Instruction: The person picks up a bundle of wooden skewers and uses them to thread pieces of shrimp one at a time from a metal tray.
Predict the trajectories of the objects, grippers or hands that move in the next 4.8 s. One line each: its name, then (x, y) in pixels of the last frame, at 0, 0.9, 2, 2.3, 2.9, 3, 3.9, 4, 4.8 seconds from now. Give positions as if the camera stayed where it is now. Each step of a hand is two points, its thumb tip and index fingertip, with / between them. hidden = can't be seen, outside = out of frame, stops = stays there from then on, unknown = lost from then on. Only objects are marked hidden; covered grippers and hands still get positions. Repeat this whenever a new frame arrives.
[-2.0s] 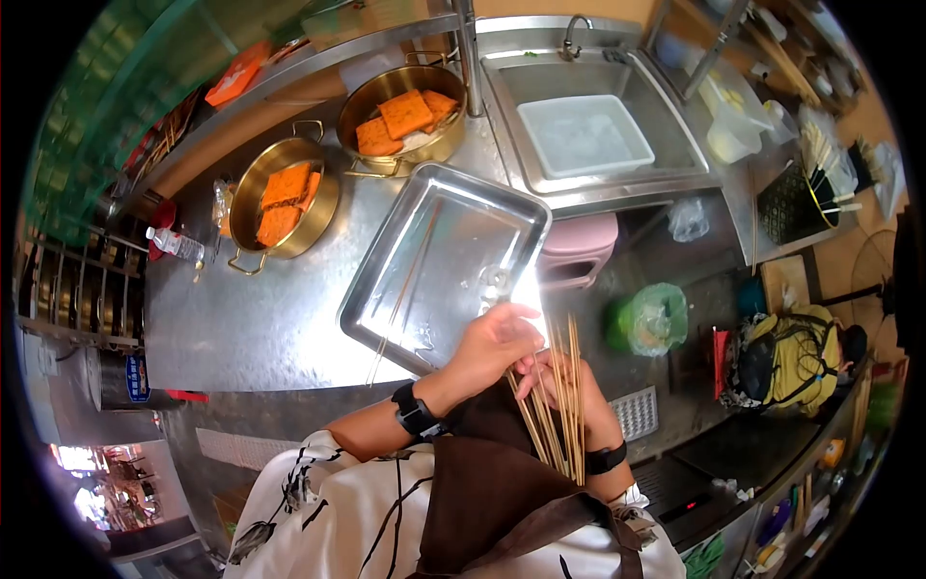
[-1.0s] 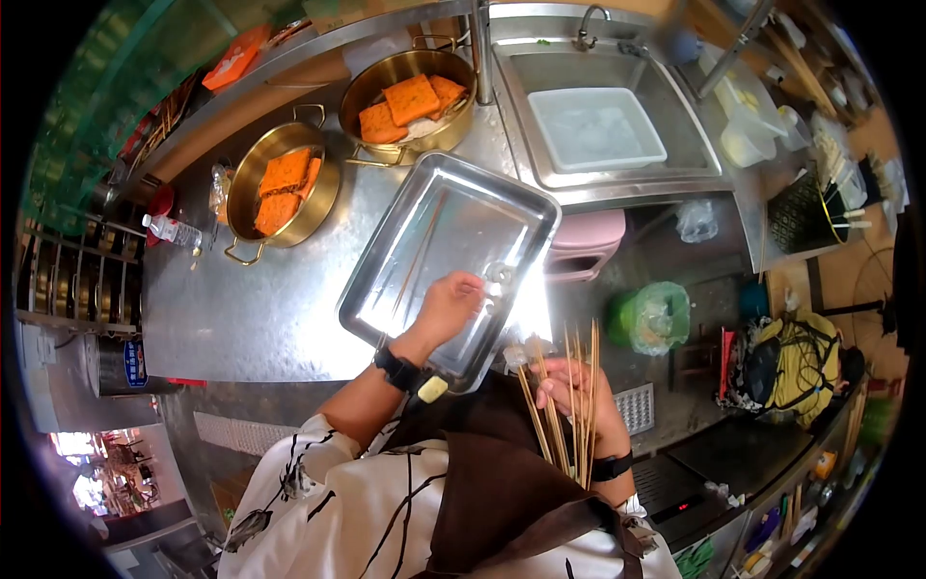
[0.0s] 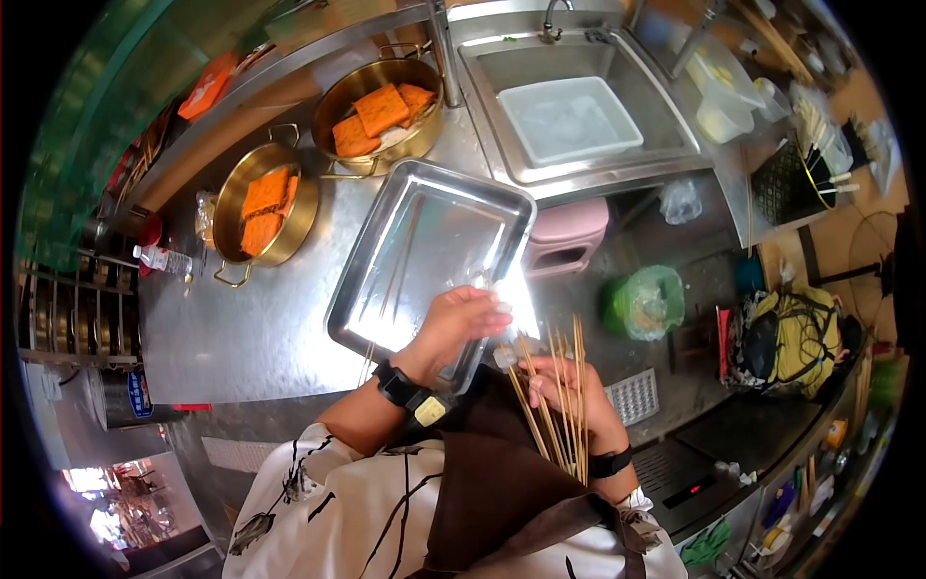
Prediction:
bundle of wooden skewers: (560, 408) (545, 432) (548, 425) (548, 420) (551, 416) (550, 418) (552, 424) (553, 421) (557, 414)
raw shrimp piece: (499, 304) (497, 353) (508, 349) (510, 349) (515, 347) (517, 352) (525, 350) stops
left hand: (493, 294)/(494, 296) (496, 334)/(496, 329) (502, 335)/(512, 336) (506, 338)/(514, 341) (507, 336)/(509, 331) (510, 336)/(511, 317) (521, 344)/(525, 328) (492, 306)/(495, 298) (468, 303)/(470, 290)
right hand: (534, 377)/(523, 363) (518, 396)/(508, 382) (520, 391)/(512, 378) (520, 387)/(513, 376) (525, 379)/(517, 371) (522, 380)/(513, 372) (542, 376)/(522, 377) stops

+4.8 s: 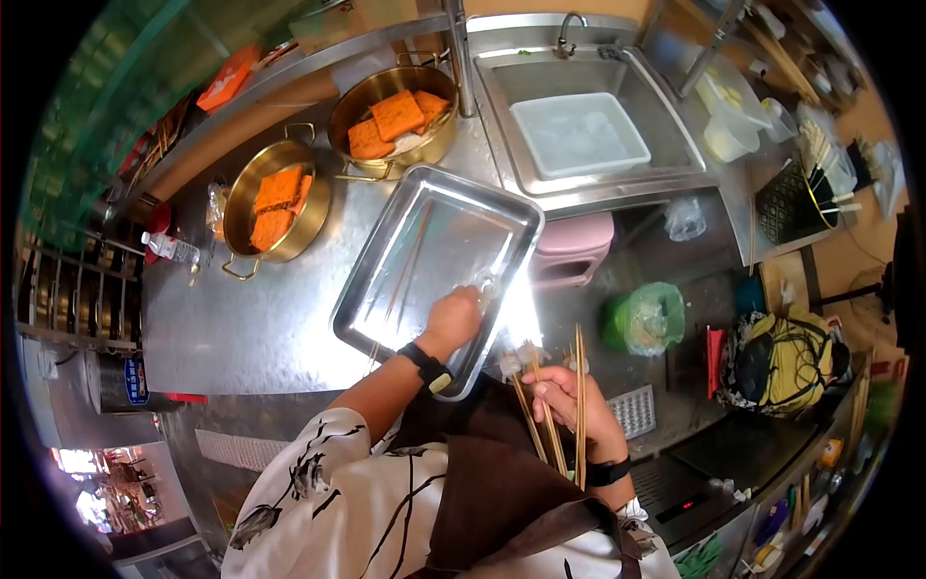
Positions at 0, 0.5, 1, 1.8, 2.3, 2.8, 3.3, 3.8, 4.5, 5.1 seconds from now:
bundle of wooden skewers: (557, 417) (551, 423) (544, 427) (540, 429) (543, 428) (543, 429) (540, 430) (541, 428) (539, 423) (544, 406)
raw shrimp piece: (509, 365) (502, 372) (493, 374) hidden hidden hidden hidden hidden hidden hidden
raw shrimp piece: (530, 353) (523, 359) (514, 363) hidden hidden hidden hidden hidden hidden hidden
raw shrimp piece: (483, 292) (487, 287) (498, 311) (511, 340) (521, 347) (516, 347) (516, 361) (518, 358) (523, 353) (525, 341)
left hand: (473, 308)/(476, 296) (481, 301)/(484, 290) (490, 313)/(498, 297) (499, 328)/(512, 323) (511, 338)/(525, 330) (509, 334)/(526, 334) (511, 348)/(527, 350) (511, 353)/(517, 348) (521, 346)/(522, 327) (487, 299)/(490, 280)
right hand: (539, 383)/(527, 378) (532, 389)/(520, 388) (523, 392)/(510, 390) (520, 389)/(507, 390) (525, 386)/(512, 387) (524, 387)/(513, 388) (523, 390)/(512, 391) (526, 383)/(529, 376) (532, 376)/(516, 370) (535, 374)/(524, 369)

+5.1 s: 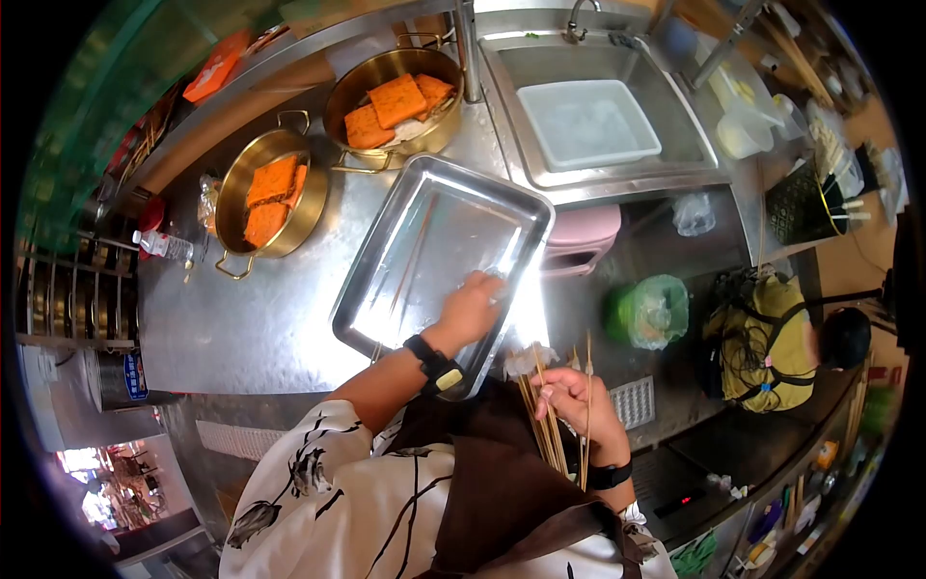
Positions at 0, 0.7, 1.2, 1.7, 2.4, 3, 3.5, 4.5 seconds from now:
bundle of wooden skewers: (556, 420) (553, 435) (544, 445) (546, 450) (548, 439) (547, 435) (545, 434) (535, 427)
raw shrimp piece: (496, 287) (510, 313) (518, 350) (522, 365) (523, 355) (522, 350) (520, 350) (520, 359)
left hand: (495, 301)/(498, 281) (499, 303)/(504, 296) (517, 340)/(524, 332) (522, 354)/(534, 350) (511, 334)/(522, 331) (510, 333)/(523, 329) (510, 333)/(521, 329) (512, 342)/(521, 344)
right hand: (547, 387)/(535, 381) (542, 396)/(531, 388) (534, 408)/(520, 397) (536, 410)/(524, 405) (536, 402)/(523, 395) (533, 398)/(521, 391) (531, 399)/(521, 392) (525, 387)/(516, 383)

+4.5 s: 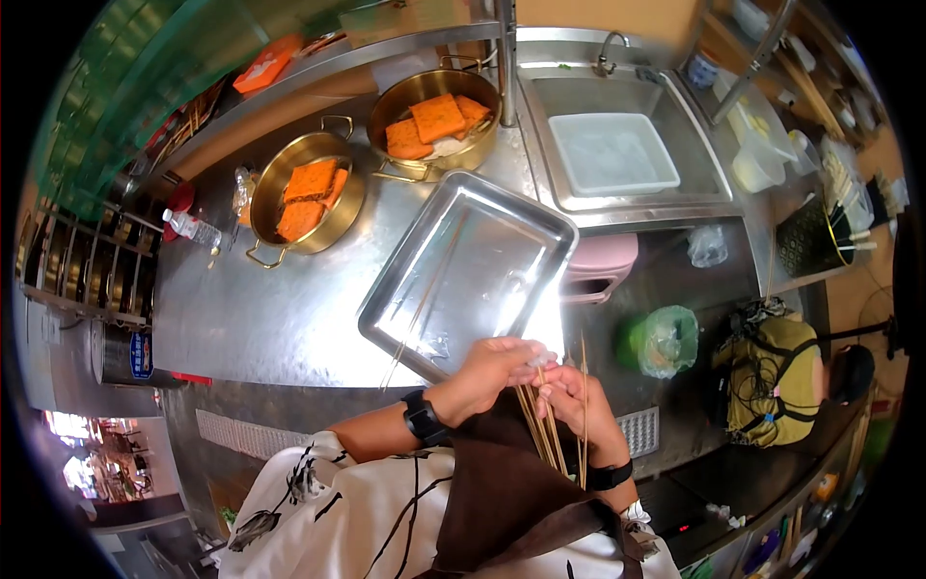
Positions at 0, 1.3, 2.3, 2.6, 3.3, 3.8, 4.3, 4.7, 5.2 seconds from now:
bundle of wooden skewers: (551, 424) (532, 414) (556, 446) (556, 454) (549, 439) (549, 432) (546, 425) (541, 422) (551, 416)
raw shrimp piece: (543, 358) (514, 351) hidden hidden hidden hidden hidden hidden hidden
single wooden skewer: (437, 271) (429, 278) (533, 306) (559, 325) (521, 340) hidden hidden hidden hidden
left hand: (536, 342)/(543, 346) (425, 299)/(421, 297) (553, 366)/(554, 357) (570, 411)/(569, 403) (511, 274)/(521, 280) (557, 358)/(564, 354) (544, 333)/(552, 323) (532, 336)/(538, 331) (505, 302)/(508, 296)
right hand: (544, 385)/(536, 382) (549, 354)/(533, 357) (536, 365)/(530, 363) (548, 356)/(536, 358) (543, 358)/(535, 360) (545, 346)/(534, 349) (558, 343)/(546, 352) (542, 366)/(542, 364) (549, 378)/(546, 366)

